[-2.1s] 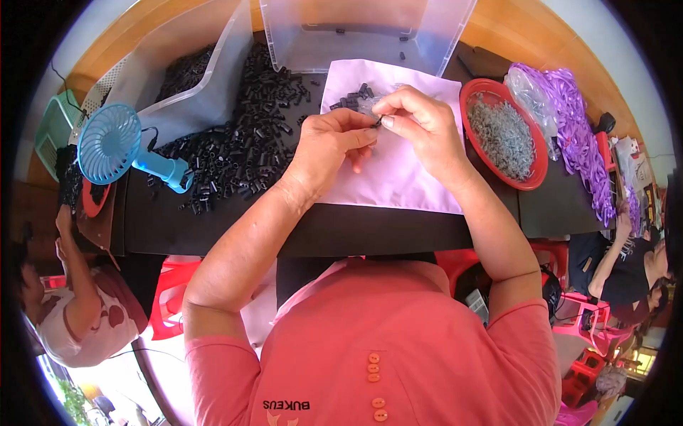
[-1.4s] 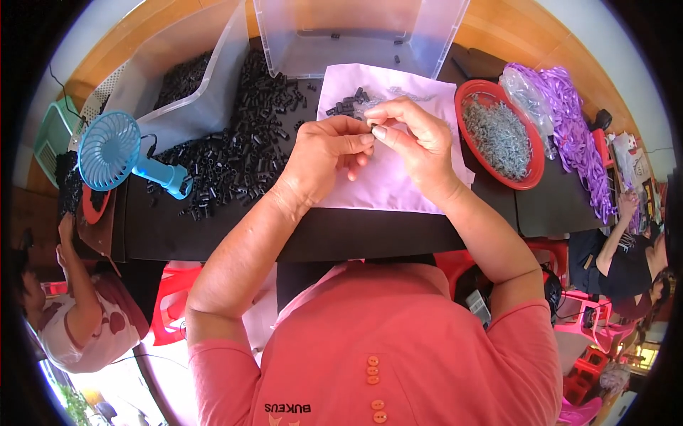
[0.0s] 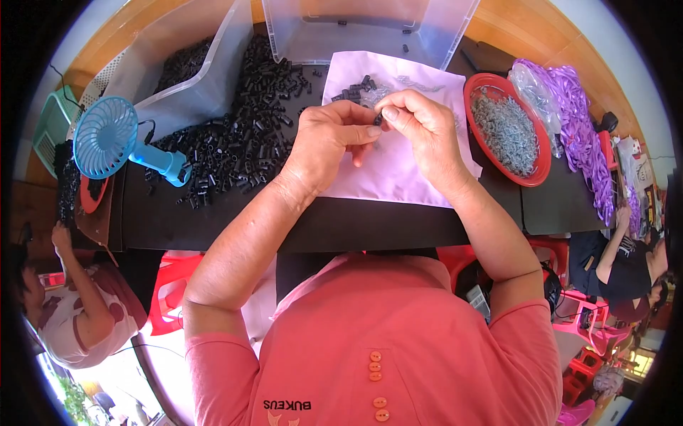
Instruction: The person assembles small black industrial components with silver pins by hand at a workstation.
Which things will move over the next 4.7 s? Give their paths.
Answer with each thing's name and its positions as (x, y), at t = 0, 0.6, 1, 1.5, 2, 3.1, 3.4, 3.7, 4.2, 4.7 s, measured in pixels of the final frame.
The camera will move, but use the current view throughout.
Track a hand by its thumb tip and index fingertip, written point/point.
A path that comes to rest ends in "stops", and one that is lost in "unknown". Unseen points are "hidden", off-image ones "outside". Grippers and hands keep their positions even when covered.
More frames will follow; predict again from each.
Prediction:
black plastic plunger: hidden hidden hidden hidden (360, 135) (342, 108) (345, 114) (356, 122) (366, 129) (363, 130)
left hand: (376, 129)/(377, 123) (375, 130)/(374, 127) (371, 121)/(371, 120) (370, 108)/(377, 117) (260, 42)/(273, 40) (340, 110)/(340, 100) (344, 116)/(347, 106) (353, 126)/(355, 119) (366, 136)/(366, 127) (364, 139)/(360, 128)
right hand: (386, 110)/(382, 110) (381, 117)/(386, 115) (372, 137)/(378, 118) (379, 135)/(395, 124) (395, 102)/(408, 88) (366, 146)/(364, 141) (373, 138)/(367, 135) (382, 117)/(382, 114) (378, 128)/(379, 119) (376, 133)/(373, 125)

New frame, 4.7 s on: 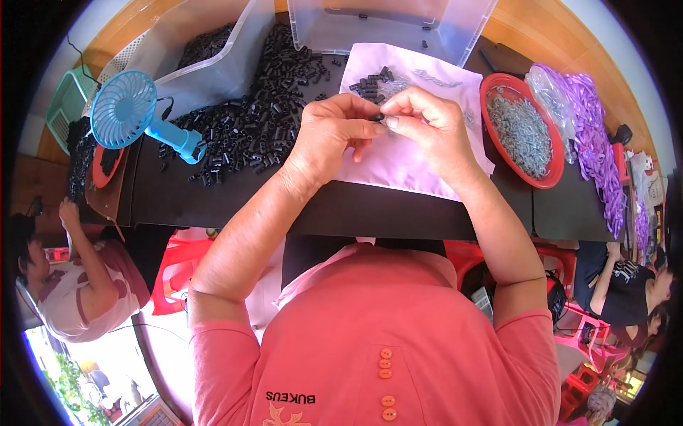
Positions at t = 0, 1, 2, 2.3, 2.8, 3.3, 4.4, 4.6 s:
black plastic plunger: (379, 117) (380, 118) (382, 119) (382, 119) (389, 129) (377, 113) (385, 124) (384, 125)
black plastic barrel: hidden hidden hidden hidden hidden (389, 91) (385, 120) (384, 120)
left hand: (379, 127)/(376, 117) (381, 129)/(379, 119) (387, 133)/(387, 129) (386, 126)/(387, 124) (396, 134)/(395, 131) (380, 117)/(380, 117) (383, 130)/(384, 128) (383, 126)/(384, 125)
right hand: (392, 122)/(389, 114) (393, 119)/(390, 107) (391, 120)/(394, 111) (393, 108)/(393, 103) (338, 76)/(344, 69) (397, 86)/(394, 87) (393, 118)/(387, 112) (393, 112)/(390, 109)

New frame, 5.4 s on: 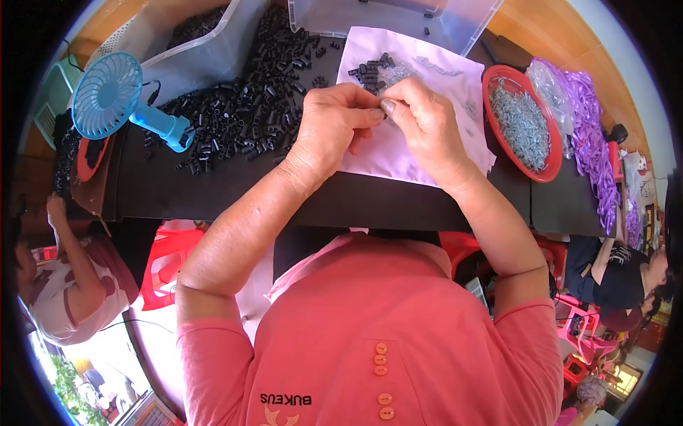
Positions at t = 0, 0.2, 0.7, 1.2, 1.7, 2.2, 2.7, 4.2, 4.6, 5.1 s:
black plastic barrel: (382, 106) (382, 99) (395, 100) hidden hidden hidden hidden hidden hidden hidden
left hand: (379, 112)/(379, 110) (374, 101)/(375, 100) (377, 90)/(387, 103) (340, 64)/(342, 69) (370, 98)/(370, 86) (363, 124)/(363, 113) (397, 113)/(391, 106) (389, 105)/(387, 103) (387, 97)/(389, 102) (383, 93)/(383, 98)
right hand: (390, 105)/(391, 101) (383, 119)/(387, 98) (387, 114)/(400, 99) (389, 96)/(407, 64) (408, 111)/(405, 106) (406, 101)/(409, 101) (405, 98)/(401, 101) (401, 98)/(399, 110) (404, 99)/(402, 105) (399, 93)/(397, 99)

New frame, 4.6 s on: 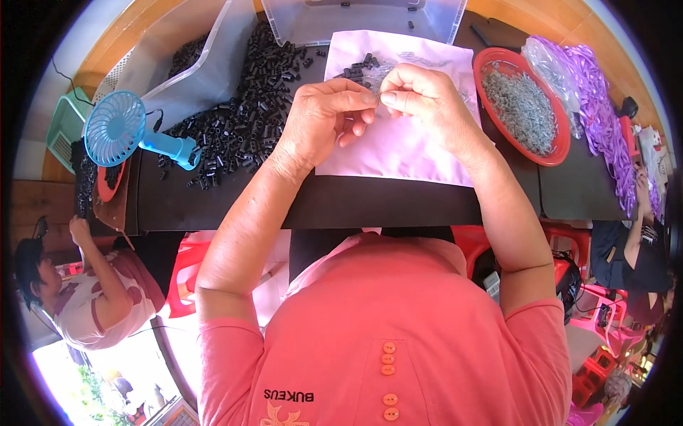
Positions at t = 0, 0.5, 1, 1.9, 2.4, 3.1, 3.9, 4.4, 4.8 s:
black plastic plunger: (363, 123) (363, 123) (362, 122) (369, 94) (374, 102) (363, 87) hidden hidden hidden
small silver spring: (379, 99) (373, 90) (380, 84) (374, 89) (376, 93) (369, 91) hidden hidden hidden
left hand: (369, 96)/(372, 101) (364, 93)/(367, 97) (362, 123)/(356, 115) (368, 97)/(369, 89) (375, 111)/(376, 76) (351, 84)/(360, 81) (368, 95)/(369, 96) (385, 110)/(381, 110) (394, 126)/(394, 121)
right hand: (386, 96)/(386, 102) (380, 91)/(381, 97) (388, 85)/(389, 89) (383, 90)/(385, 87) (388, 95)/(388, 86) (378, 96)/(383, 90) (380, 103)/(378, 93) (388, 92)/(383, 86) (332, 49)/(328, 47)

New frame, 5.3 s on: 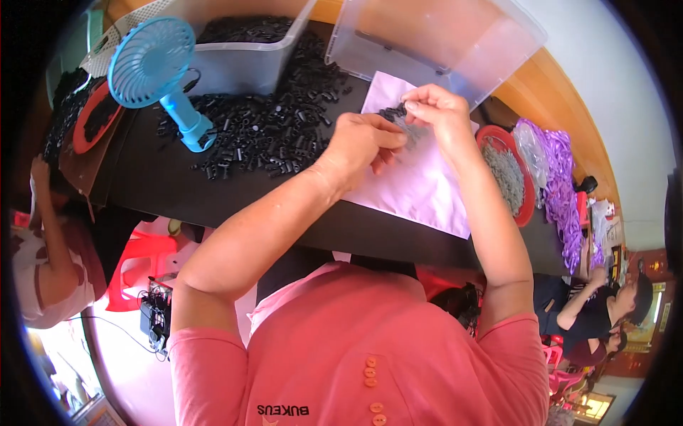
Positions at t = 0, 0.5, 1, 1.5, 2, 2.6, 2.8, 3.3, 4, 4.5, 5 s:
black plastic plunger: hidden (401, 138) (408, 141) (404, 140) (401, 140) (408, 150) (409, 151) (413, 153) (419, 156) hidden hidden
black plastic barrel: (403, 105) (406, 137) (413, 135) (407, 134) (403, 135) (411, 145) (410, 143) (409, 139) (423, 151) hidden hidden
left hand: (404, 138)/(403, 138) (399, 137)/(398, 136) (405, 144)/(406, 141) (405, 146)/(403, 142) (398, 141)/(396, 141) (408, 135)/(408, 146) (416, 144)/(411, 150) (407, 141)/(406, 145) (409, 126)/(409, 147) (333, 5)/(331, 7) (380, 151)/(379, 142)
right hand: (408, 104)/(404, 101) (412, 144)/(408, 132) (420, 135)/(415, 124) (412, 139)/(410, 131) (398, 154)/(406, 135) (395, 153)/(416, 144) (397, 153)/(417, 150) (396, 148)/(412, 136) (406, 155)/(428, 149) (429, 130)/(439, 122) (423, 136)/(428, 134)

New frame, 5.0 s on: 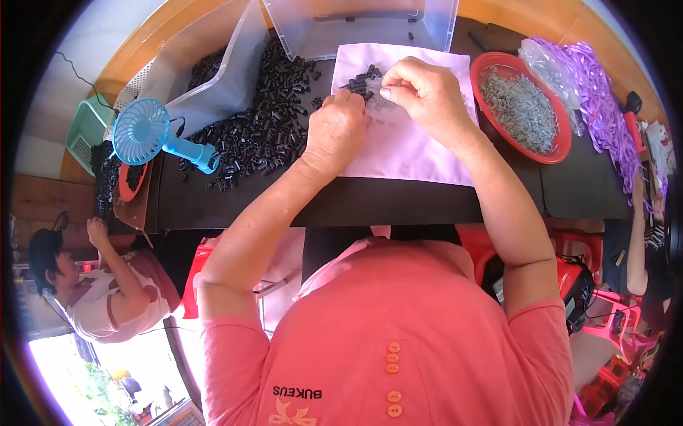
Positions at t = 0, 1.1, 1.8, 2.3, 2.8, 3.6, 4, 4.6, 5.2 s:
small silver spring: (380, 89) (388, 75) (396, 70) (383, 80) (385, 87) hidden hidden hidden hidden
left hand: (366, 119)/(361, 111) (369, 93)/(368, 89) (381, 89)/(381, 88) (384, 96)/(381, 89) (378, 96)/(376, 88) (381, 93)/(382, 94) (420, 154)/(422, 150) (423, 161)/(424, 149) (420, 157)/(419, 152)
right hand: (391, 90)/(395, 86) (395, 77)/(394, 77) (400, 73)/(398, 73) (392, 84)/(391, 84) (390, 92)/(389, 93) (397, 91)/(386, 81) (388, 81)/(379, 75) (309, 97)/(306, 92) (309, 93)/(305, 89)

